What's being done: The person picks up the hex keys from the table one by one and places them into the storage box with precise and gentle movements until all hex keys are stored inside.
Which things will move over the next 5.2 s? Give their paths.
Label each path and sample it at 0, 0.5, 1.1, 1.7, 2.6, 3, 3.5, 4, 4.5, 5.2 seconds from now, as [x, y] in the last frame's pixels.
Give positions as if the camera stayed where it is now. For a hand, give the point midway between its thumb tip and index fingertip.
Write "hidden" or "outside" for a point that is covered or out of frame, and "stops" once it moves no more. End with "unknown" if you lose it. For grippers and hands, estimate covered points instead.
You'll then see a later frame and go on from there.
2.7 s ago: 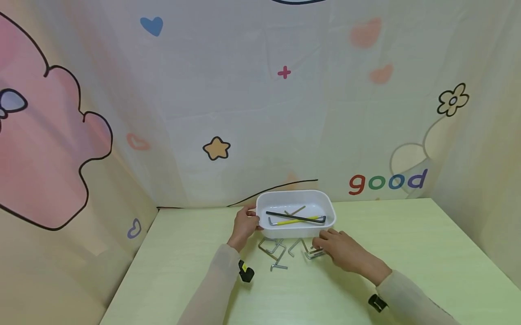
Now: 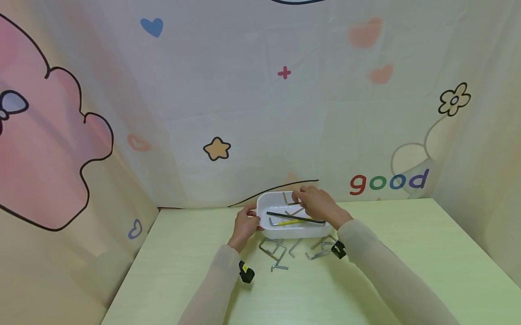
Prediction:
right hand: [299, 202] [298, 206] [297, 207] [296, 207] [302, 214] [306, 224] [312, 239] [317, 247] stops

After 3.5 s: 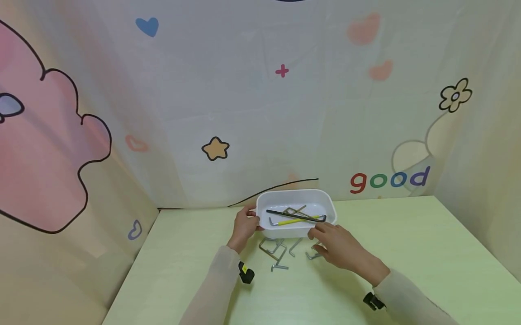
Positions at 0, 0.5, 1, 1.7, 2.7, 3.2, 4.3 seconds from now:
small silver hex key: [322, 253] [322, 253] [319, 254] [318, 254] [319, 256] [318, 253] [309, 232]
right hand: [312, 239] [317, 246] [317, 249] [318, 247] [320, 249] [318, 247] [309, 229]

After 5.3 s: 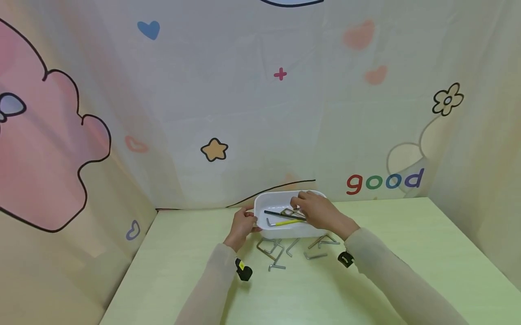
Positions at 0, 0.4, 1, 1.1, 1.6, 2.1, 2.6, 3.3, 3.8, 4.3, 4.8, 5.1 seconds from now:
right hand: [298, 207] [294, 203] [294, 202] [294, 202] [294, 206] [294, 205] [296, 206] [305, 215] [304, 228] [306, 244] [310, 251] [311, 251]

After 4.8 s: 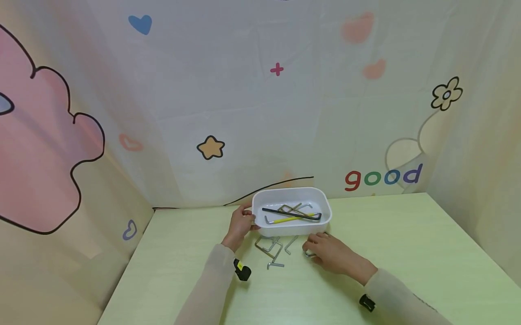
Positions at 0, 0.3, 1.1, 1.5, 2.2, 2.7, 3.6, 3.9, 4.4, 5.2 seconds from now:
small silver hex key: [309, 255] [309, 254] [309, 254] [310, 253] [309, 243] [308, 230] [303, 211] [300, 208] [296, 204] [289, 208]
right hand: [308, 249] [310, 249] [310, 248] [311, 246] [312, 236] [312, 227] [304, 211] [300, 207] [298, 203] [291, 203]

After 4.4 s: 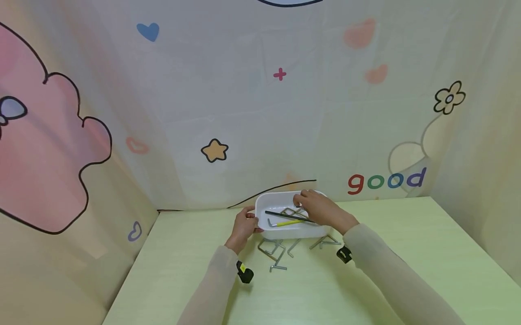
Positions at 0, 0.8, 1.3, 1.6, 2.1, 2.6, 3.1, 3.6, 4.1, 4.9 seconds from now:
small silver hex key: [299, 207] [292, 211] [291, 212] [290, 213] [295, 212] stops
right hand: [300, 205] [294, 206] [293, 207] [291, 208] [292, 210] [297, 212] [307, 217] [315, 227] [321, 239] [325, 242]

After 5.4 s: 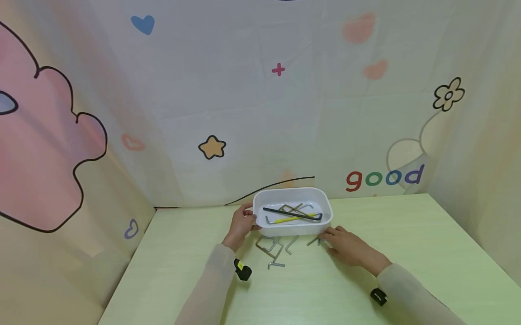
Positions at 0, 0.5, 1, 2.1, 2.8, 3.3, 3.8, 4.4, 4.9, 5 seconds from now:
small gray steel hex key: [322, 239] [323, 247] [324, 250] [318, 239] [308, 221] [306, 213] [301, 207] [298, 203] stops
right hand: [322, 238] [323, 240] [323, 242] [319, 232] [308, 216] [308, 210] [303, 204] [301, 199] stops

